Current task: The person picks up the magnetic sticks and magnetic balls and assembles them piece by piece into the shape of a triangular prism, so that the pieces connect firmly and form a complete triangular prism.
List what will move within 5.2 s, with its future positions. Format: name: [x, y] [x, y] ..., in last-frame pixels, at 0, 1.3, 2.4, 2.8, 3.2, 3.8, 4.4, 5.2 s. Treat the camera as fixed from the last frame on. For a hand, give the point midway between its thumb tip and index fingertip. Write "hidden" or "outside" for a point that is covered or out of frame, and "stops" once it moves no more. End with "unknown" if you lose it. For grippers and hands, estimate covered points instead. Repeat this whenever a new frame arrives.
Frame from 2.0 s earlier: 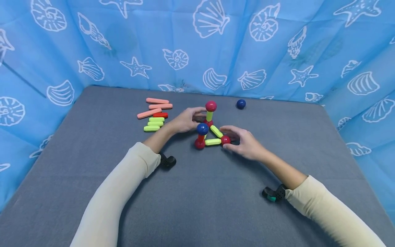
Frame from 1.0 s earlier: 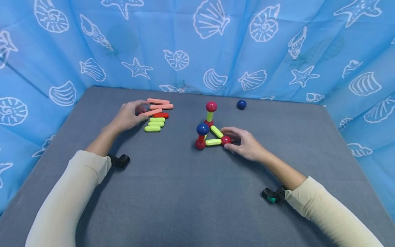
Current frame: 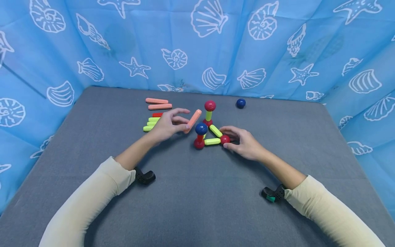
long pink magnetic stick: [193, 121] [205, 121] [205, 121] [205, 121] [205, 121] hidden hidden [211, 123]
short lime magnetic stick: [148, 128] hidden [168, 130] [189, 118] [201, 116] [206, 117] [205, 117] [213, 113]
left hand: [193, 119] [173, 119] [173, 123] [192, 110] [202, 107] [206, 108] [203, 136] [202, 124]

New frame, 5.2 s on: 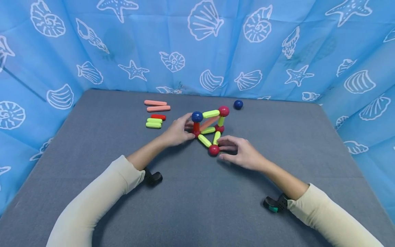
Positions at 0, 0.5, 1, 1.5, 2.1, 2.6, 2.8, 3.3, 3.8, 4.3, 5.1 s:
short lime magnetic stick: [154, 126] [154, 126] [153, 126] [153, 126] [182, 133] [208, 139] stops
blue magnetic ball: [238, 104] [238, 104] [238, 104] [238, 104] [238, 104] [238, 104] [238, 104] [238, 104] [238, 104] [238, 104] [243, 96]
left hand: [200, 126] [201, 120] [172, 117] [157, 122] [186, 129] [212, 137] [213, 138] [214, 138] [195, 124] [200, 124] [200, 125]
right hand: [223, 149] [229, 127] stops

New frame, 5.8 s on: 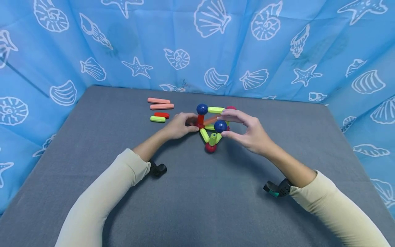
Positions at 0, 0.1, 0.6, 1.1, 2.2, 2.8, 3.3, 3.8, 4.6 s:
long pink magnetic stick: [162, 106] [162, 106] [162, 106] [162, 106] [163, 106] [181, 123] [192, 126] [203, 129] [207, 129]
left hand: [203, 124] [203, 124] [204, 124] [203, 124] [166, 103] [181, 119] [195, 122] [204, 122] [205, 122]

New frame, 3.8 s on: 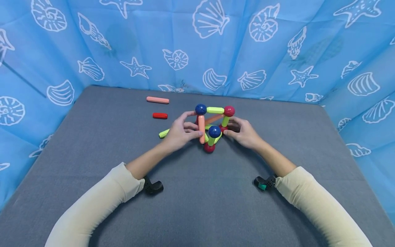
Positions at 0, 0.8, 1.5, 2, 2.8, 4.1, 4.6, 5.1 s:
short lime magnetic stick: [212, 141] [212, 141] [212, 141] [212, 141] [212, 141] [212, 141] [205, 139] [198, 133]
short lime magnetic stick: [165, 133] [165, 133] [167, 131] [198, 126] [206, 122] [208, 120] [206, 117] [204, 114]
blue magnetic ball: [215, 131] [215, 131] [215, 131] [215, 131] [215, 131] [215, 131] [208, 131] [199, 125]
left hand: [203, 122] [203, 122] [175, 126] [197, 114] [203, 113] [204, 123] [210, 131] [206, 127]
right hand: [228, 126] [227, 126] [228, 126] [227, 126] [228, 126] [228, 126] [227, 129] [227, 134]

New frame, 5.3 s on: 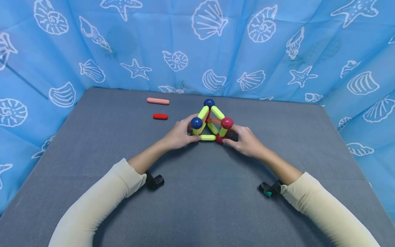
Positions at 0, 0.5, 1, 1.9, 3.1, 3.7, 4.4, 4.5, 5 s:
long pink magnetic stick: [158, 101] [158, 101] [158, 101] [158, 105] [194, 135] [205, 133] stops
left hand: [205, 126] [201, 127] [168, 105] [159, 101] [191, 126] [201, 121] [201, 119] stops

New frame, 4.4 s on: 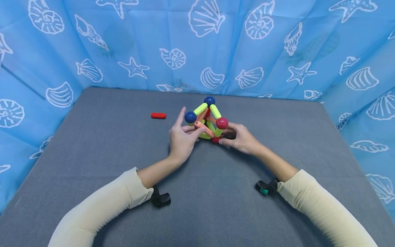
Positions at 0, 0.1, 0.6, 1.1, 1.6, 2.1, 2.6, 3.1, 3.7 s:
short red magnetic stick: [159, 115] [159, 115] [159, 115] [159, 115] [159, 115] [159, 115] [164, 108] [199, 111] [205, 118]
left hand: [199, 116] [199, 116] [199, 114] [200, 116] [176, 119] [157, 112] [165, 105] [199, 107] [207, 114]

